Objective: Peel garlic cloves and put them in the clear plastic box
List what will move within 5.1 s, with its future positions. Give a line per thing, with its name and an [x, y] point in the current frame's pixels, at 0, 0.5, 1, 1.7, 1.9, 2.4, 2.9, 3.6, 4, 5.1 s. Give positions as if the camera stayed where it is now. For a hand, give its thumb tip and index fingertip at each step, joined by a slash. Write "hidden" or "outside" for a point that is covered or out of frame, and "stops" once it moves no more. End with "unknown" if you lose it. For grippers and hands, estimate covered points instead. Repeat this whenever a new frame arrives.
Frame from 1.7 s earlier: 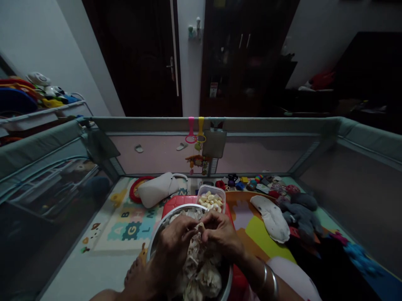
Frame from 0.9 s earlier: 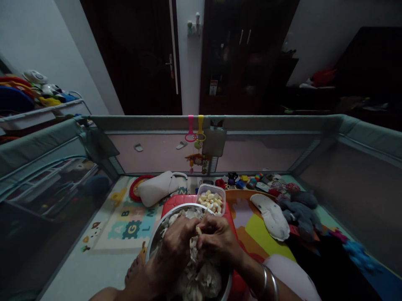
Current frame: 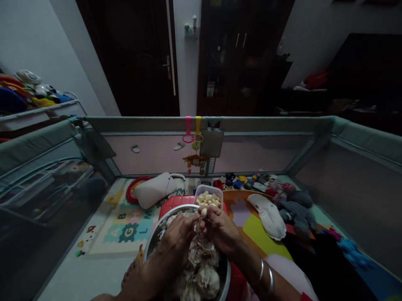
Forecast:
garlic clove: [204, 212] [197, 225] [197, 223] [197, 220] [201, 214] hidden hidden hidden hidden hidden
left hand: [189, 231]/[202, 218] [190, 230]/[196, 229] [192, 234]/[199, 229] [179, 217]/[180, 219] [183, 220]/[182, 229] [181, 226]/[190, 217] [179, 227]/[184, 216] [171, 234]/[183, 227] [172, 232]/[181, 227] [179, 243]/[182, 242]
right hand: [207, 208]/[202, 211] [195, 236]/[197, 219] [196, 231]/[196, 214] [200, 223]/[194, 207] [205, 215]/[198, 206] [214, 199]/[213, 191] [205, 213]/[203, 209] [207, 228]/[209, 228] [201, 243]/[196, 234] [192, 244]/[195, 247]

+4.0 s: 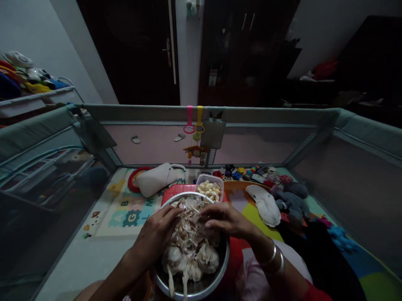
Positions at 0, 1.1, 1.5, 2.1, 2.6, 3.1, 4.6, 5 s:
garlic clove: hidden hidden hidden [192, 226] [195, 226] [194, 222] [195, 215] [201, 208]
left hand: [177, 216]/[185, 212] [182, 226]/[186, 226] [178, 226]/[180, 228] [187, 224]/[189, 227] [191, 225]/[195, 228] [190, 224]/[195, 224] [188, 215]/[194, 219] [187, 218]/[192, 220]
right hand: [205, 225]/[199, 218] [195, 227]/[198, 229] [197, 226]/[197, 227] [194, 226]/[192, 224] [194, 227]/[193, 230] [197, 223]/[196, 227] [196, 218]/[194, 218] [201, 209]/[196, 207]

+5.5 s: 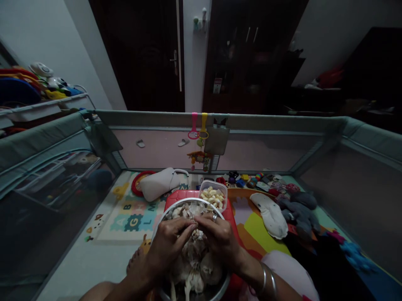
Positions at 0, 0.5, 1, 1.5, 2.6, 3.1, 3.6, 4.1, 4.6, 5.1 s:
garlic clove: [196, 222] [195, 224] [198, 222] [200, 216] [195, 224] [203, 217] [195, 222] [193, 224] [193, 220] [203, 213]
left hand: [193, 226]/[199, 228] [194, 226]/[197, 233] [191, 224]/[192, 233] [186, 223]/[193, 222] [190, 222]/[194, 228] [190, 224]/[192, 230] [192, 225]/[198, 225] [191, 226]/[195, 232] [191, 220]/[193, 228] [191, 225]/[190, 232]
right hand: [203, 226]/[192, 219] [204, 230]/[192, 223] [199, 222]/[194, 218] [201, 218]/[199, 212] [199, 227]/[194, 225] [202, 217]/[201, 215] [199, 227]/[192, 220] [203, 231]/[190, 221] [200, 225]/[193, 219] [208, 210]/[205, 207]

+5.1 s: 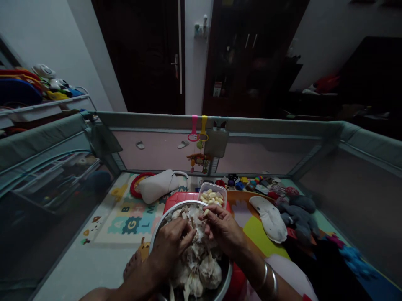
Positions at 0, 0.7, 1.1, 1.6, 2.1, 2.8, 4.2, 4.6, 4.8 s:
garlic clove: [202, 215] [201, 222] [199, 224] [204, 221] [201, 227] hidden hidden hidden hidden
garlic clove: hidden hidden hidden hidden hidden hidden [218, 251] [204, 238] [202, 232]
left hand: [191, 227]/[190, 234] [196, 226]/[201, 229] [194, 226]/[197, 232] [193, 228]/[195, 236] [195, 228]/[198, 236] [194, 225]/[194, 236] [179, 233]/[192, 231] [199, 244]/[208, 234] [200, 237]/[205, 237]
right hand: [207, 212]/[205, 209] [201, 224]/[203, 225] [201, 229]/[199, 233] [208, 224]/[201, 222] [201, 231]/[194, 225] [219, 195]/[219, 184] [212, 258]/[210, 245] [199, 244]/[204, 244] [201, 232]/[205, 233]

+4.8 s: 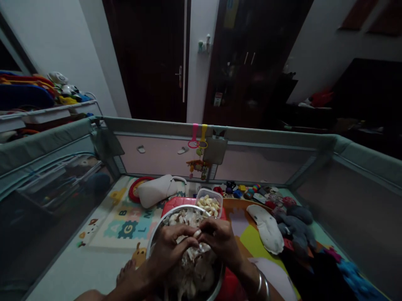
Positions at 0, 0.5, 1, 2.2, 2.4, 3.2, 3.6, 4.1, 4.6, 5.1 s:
garlic clove: [197, 233] [194, 230] [193, 234] [182, 214] [186, 219] [192, 231] [190, 227] stops
left hand: [195, 238]/[200, 238] [191, 235]/[196, 227] [196, 237]/[198, 235] [182, 213]/[186, 212] [188, 216]/[191, 219] [193, 229]/[198, 234] [193, 228]/[193, 226] [192, 224]/[192, 226] [192, 227]/[191, 229] [192, 225]/[190, 230]
right hand: [197, 233]/[200, 234] [197, 229]/[197, 229] [197, 229]/[196, 235] [193, 240]/[186, 245] [196, 228]/[193, 230] [199, 224]/[195, 228] [200, 222]/[197, 226] [197, 227]/[194, 229] [196, 227]/[196, 233] [197, 227]/[195, 235]

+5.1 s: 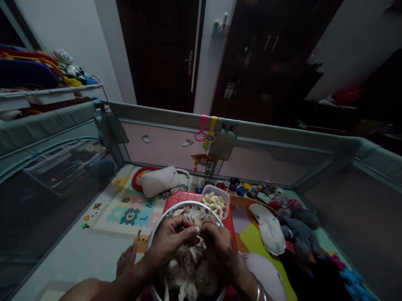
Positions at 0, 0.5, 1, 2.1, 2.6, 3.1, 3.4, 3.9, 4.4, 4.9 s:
garlic clove: [197, 229] [191, 221] [191, 225] [199, 236] [186, 215] [191, 217] [196, 225] [198, 228] [200, 228] [196, 223]
left hand: [199, 227]/[195, 231] [192, 214]/[188, 219] [193, 218]/[195, 220] [203, 235]/[202, 235] [188, 211]/[190, 209] [194, 217]/[195, 212] [197, 223]/[200, 220] [202, 228]/[205, 224] [201, 228]/[205, 224] [197, 215]/[195, 229]
right hand: [204, 230]/[200, 238] [200, 245]/[193, 253] [204, 231]/[198, 234] [207, 240]/[199, 241] [197, 240]/[187, 246] [205, 232]/[195, 223] [207, 229]/[201, 225] [206, 230]/[204, 237] [208, 230]/[205, 237] [199, 244]/[194, 251]

